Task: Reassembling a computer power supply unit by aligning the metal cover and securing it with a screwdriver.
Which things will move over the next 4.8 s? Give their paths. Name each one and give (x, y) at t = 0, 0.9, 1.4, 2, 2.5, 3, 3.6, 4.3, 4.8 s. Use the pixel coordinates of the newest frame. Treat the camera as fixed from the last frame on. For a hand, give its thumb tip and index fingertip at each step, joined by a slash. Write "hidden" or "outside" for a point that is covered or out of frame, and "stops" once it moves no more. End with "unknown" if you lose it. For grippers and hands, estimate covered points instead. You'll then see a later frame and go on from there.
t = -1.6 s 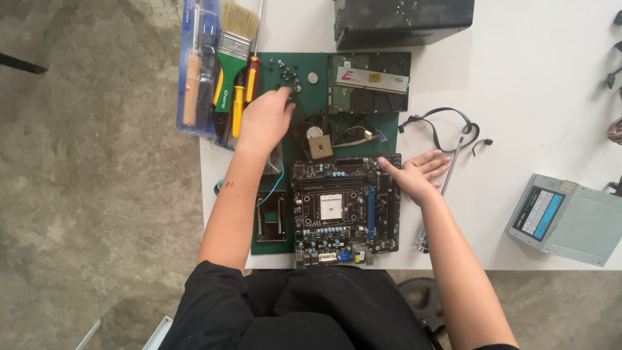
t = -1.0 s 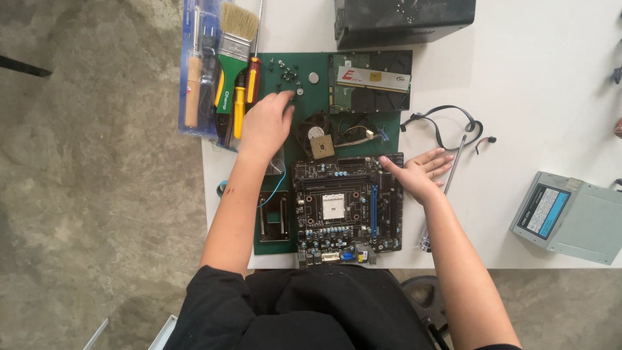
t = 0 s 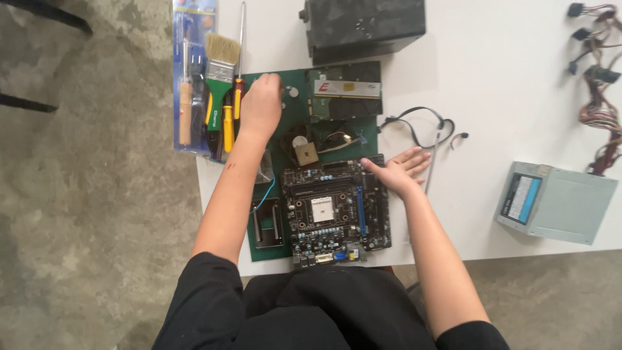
long screwdriver with clear handle: (431, 175) (476, 245) outside outside outside outside outside outside outside
small screw: hidden hidden hidden (591, 243) (585, 240) (593, 256) outside outside hidden
left hand: (279, 89)/(278, 88) (421, 217)/(418, 213) (503, 224)/(495, 220) (593, 239)/(591, 235) (587, 238)/(577, 234) (611, 254)/(581, 250) (519, 218)/(527, 216) (613, 225)/(603, 211) outside
right hand: (359, 162)/(418, 151) (452, 260)/(449, 249) outside outside outside outside outside outside outside

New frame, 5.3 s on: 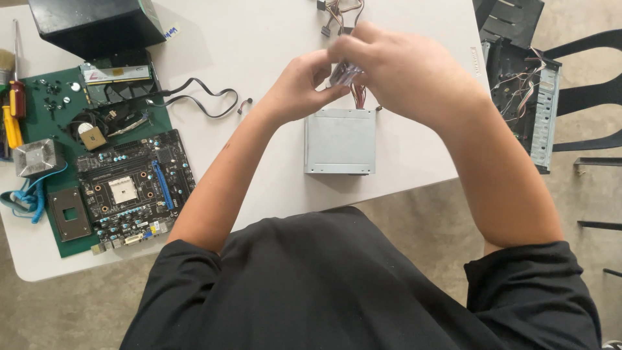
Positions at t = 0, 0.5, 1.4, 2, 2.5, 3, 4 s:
left hand: (348, 89)/(349, 73) (353, 99)/(355, 62) (347, 88)/(351, 61) (356, 96)/(332, 87) (344, 96)/(341, 86) (342, 97)/(352, 78) (343, 88)/(343, 69)
right hand: (371, 74)/(354, 57) (362, 77)/(364, 61) (358, 77)/(362, 66) (329, 51)/(366, 59) (321, 67)/(372, 76) (332, 66)/(368, 56) (337, 91)/(342, 45)

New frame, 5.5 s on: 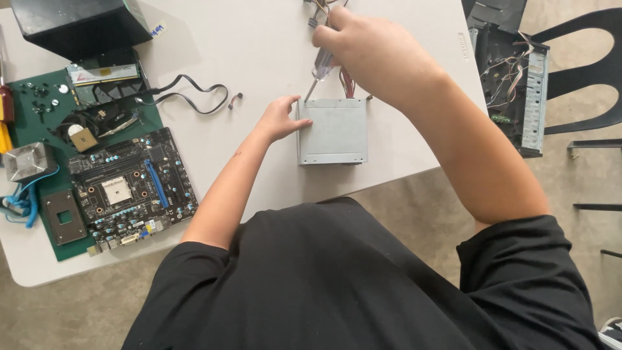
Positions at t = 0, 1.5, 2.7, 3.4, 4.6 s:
long screwdriver with clear handle: (322, 66) (377, 134) (382, 137) (374, 139) (407, 89)
small screw: hidden hidden (272, 124) (269, 122) (355, 96)
left hand: (311, 122)/(299, 96) (268, 122)/(268, 137) (257, 121)/(262, 121) (261, 118)/(266, 120) (274, 156)/(278, 141)
right hand: (353, 62)/(336, 52) (439, 138)/(456, 118) (458, 148)/(475, 124) (447, 156)/(464, 130) (431, 78)/(458, 63)

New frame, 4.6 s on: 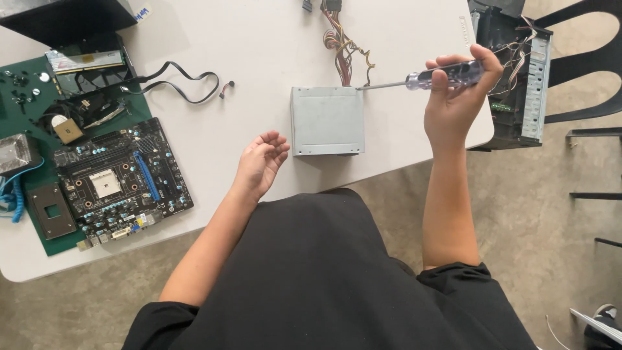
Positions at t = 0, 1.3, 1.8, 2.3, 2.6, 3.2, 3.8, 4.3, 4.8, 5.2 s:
long screwdriver with clear handle: (413, 82) (398, 57) (396, 50) (406, 44) (398, 55) (396, 58) (401, 58) (404, 64) (395, 65) (394, 64)
left hand: (272, 150)/(276, 135) (395, 65)/(404, 50) (404, 59)/(409, 41) (405, 55)/(409, 41) (410, 66)/(401, 38) (415, 69)/(411, 50) (401, 75)/(404, 43) (404, 72)/(411, 51) (400, 72)/(414, 44) (407, 77)/(409, 49)
right hand: (439, 70)/(468, 53) (426, 54)/(412, 27) (430, 49)/(420, 31) (415, 53)/(411, 26) (406, 23)/(451, 36) (398, 34)/(450, 45) (403, 31)/(447, 38) (406, 32)/(450, 52) (398, 32)/(442, 47) (404, 45)/(439, 46)

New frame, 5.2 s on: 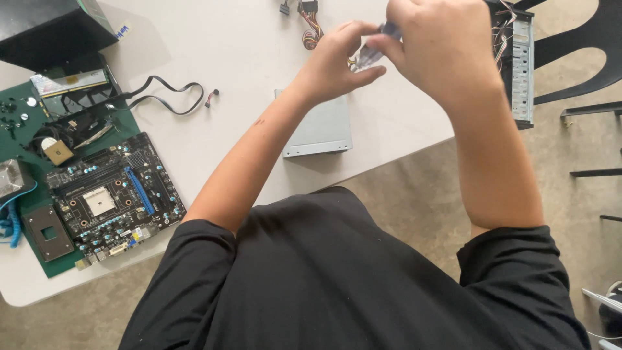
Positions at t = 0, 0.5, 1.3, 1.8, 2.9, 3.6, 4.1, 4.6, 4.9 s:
long screwdriver with clear handle: (365, 56) (366, 54) (379, 56) (375, 58) (420, 108) (379, 118) (375, 122) stops
left hand: (380, 69)/(379, 40) (379, 66)/(374, 47) (325, 126)/(315, 97) (325, 125)/(315, 96) (269, 126)/(278, 138) (254, 125)/(274, 119) (251, 131)/(253, 145) (260, 129)/(271, 126) (258, 123)/(259, 122)
right hand: (373, 37)/(406, 35) (374, 41)/(407, 22) (392, 48)/(396, 27) (382, 37)/(412, 14) (511, 103)/(518, 88) (459, 106)/(467, 93) (458, 109)/(466, 95) (457, 110)/(465, 96) (454, 115)/(461, 102)

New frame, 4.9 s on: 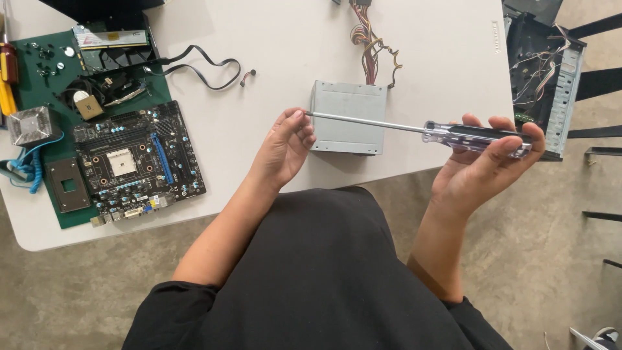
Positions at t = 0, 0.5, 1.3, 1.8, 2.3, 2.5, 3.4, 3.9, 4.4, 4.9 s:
long screwdriver with clear handle: (424, 130) (419, 131) (399, 158) (392, 142) (361, 146) (342, 142) (351, 137) (341, 143) (348, 136) (348, 139)
small screw: (306, 113) (303, 110) (283, 95) (324, 140) (317, 147) hidden hidden hidden hidden hidden
left hand: (300, 112)/(300, 111) (296, 110)/(297, 111) (282, 101)/(290, 96) (279, 123)/(286, 122) (290, 128)/(295, 125) (320, 141)/(325, 121) (364, 153)/(361, 127) (352, 158)/(364, 135) (370, 157)/(355, 126) (359, 157)/(365, 132)
right hand: (517, 140)/(525, 128) (511, 143)/(516, 131) (471, 209)/(493, 194) (432, 144)/(462, 130) (373, 149)/(397, 125) (357, 156)/(363, 122) (332, 129)/(391, 138) (396, 145)/(349, 150) (353, 139)/(377, 126) (360, 148)/(373, 137)

